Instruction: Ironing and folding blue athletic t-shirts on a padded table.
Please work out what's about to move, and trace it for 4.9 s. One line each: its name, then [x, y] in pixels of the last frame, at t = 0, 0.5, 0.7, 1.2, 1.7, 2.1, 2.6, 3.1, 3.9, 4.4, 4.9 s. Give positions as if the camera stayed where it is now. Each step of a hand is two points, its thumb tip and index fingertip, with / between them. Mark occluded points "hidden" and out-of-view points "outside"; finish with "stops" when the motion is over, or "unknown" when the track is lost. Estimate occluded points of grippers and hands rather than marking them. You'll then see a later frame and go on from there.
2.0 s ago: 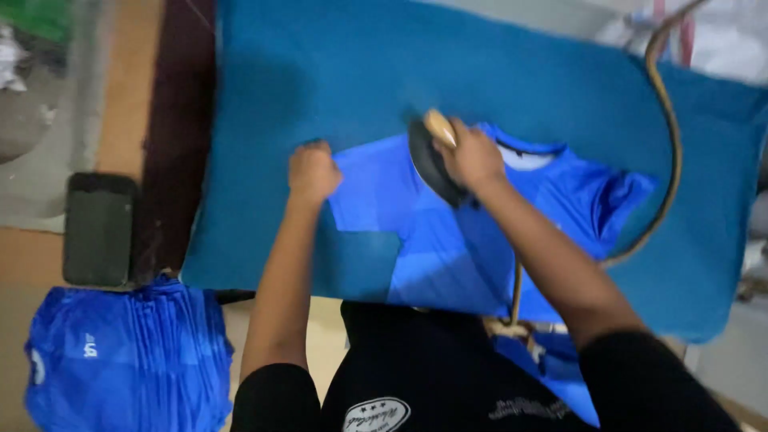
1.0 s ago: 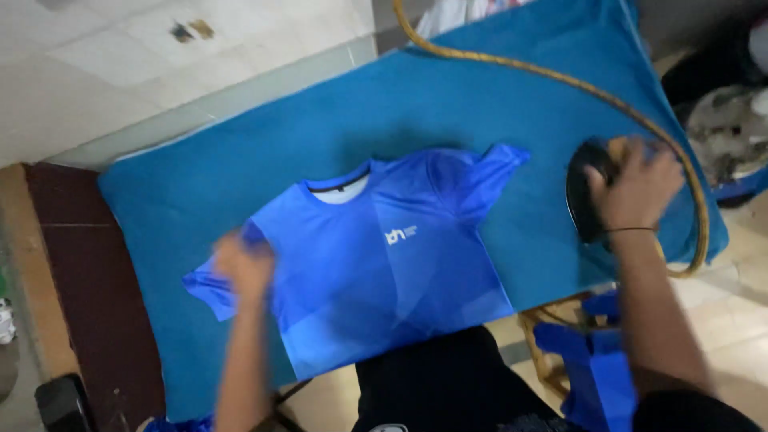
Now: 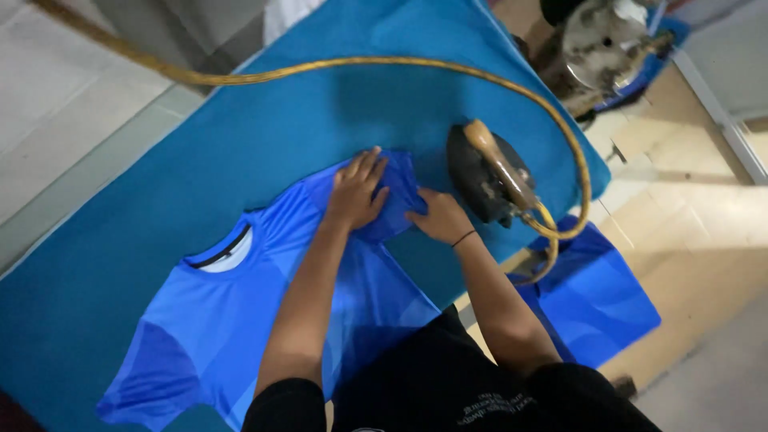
black steam iron with wooden handle: [490, 172] [490, 172] [490, 172] [490, 172] [488, 171] [349, 219] [402, 153] [398, 168] [397, 237] [442, 189] [434, 178]
blue athletic t-shirt: [276, 312] [272, 300] [275, 292] [291, 303] [295, 298] stops
left hand: [385, 191]/[385, 157] [383, 235]/[365, 202] [388, 247]/[355, 203] [381, 225]/[340, 184] [434, 224]/[415, 183] [298, 202]/[282, 176] [293, 207]/[272, 176] [397, 233]/[380, 215] [361, 224]/[349, 209] [344, 197]/[320, 168] [337, 168]/[321, 150]
right hand: [408, 214]/[420, 186] [395, 218]/[403, 194] [378, 210]/[381, 172] [391, 202]/[406, 159] [483, 169]/[492, 143] [343, 206]/[340, 170] [393, 138]/[410, 118] [391, 146]/[401, 115] [387, 218]/[390, 188] [430, 164]/[444, 143] [426, 157]/[437, 132]

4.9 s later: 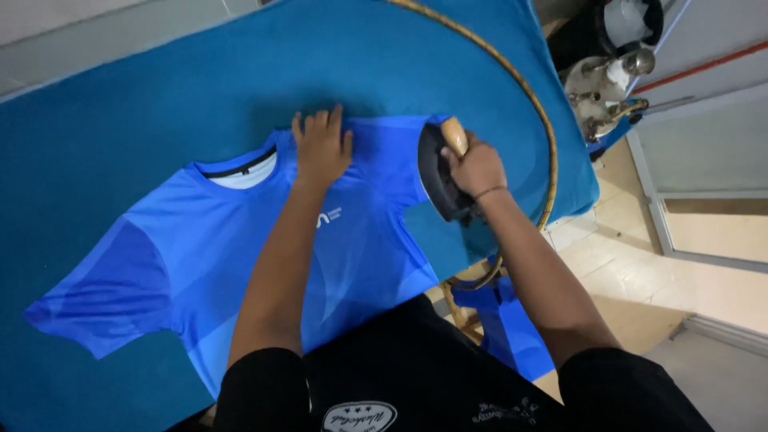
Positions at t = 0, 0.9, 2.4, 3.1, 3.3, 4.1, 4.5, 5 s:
black steam iron with wooden handle: [449, 169] [384, 200] [350, 102] [338, 131] [339, 127] [309, 94] [299, 195] [272, 123]
blue athletic t-shirt: [276, 252] [274, 249] [283, 251] [291, 231] [299, 234] [282, 244] stops
left hand: [349, 134]/[337, 110] [349, 113]/[348, 113] [288, 127]/[280, 115] [276, 110]/[277, 106] [282, 114]/[277, 108] [297, 167]/[277, 134] [250, 159]/[236, 136] [160, 166]/[151, 171]
right hand: [445, 147]/[459, 127] [377, 198]/[379, 162] [332, 81]/[348, 58] [325, 116]/[353, 104] [324, 95]/[351, 88] [298, 61]/[320, 61] [284, 176]/[302, 150] [256, 99]/[279, 83]

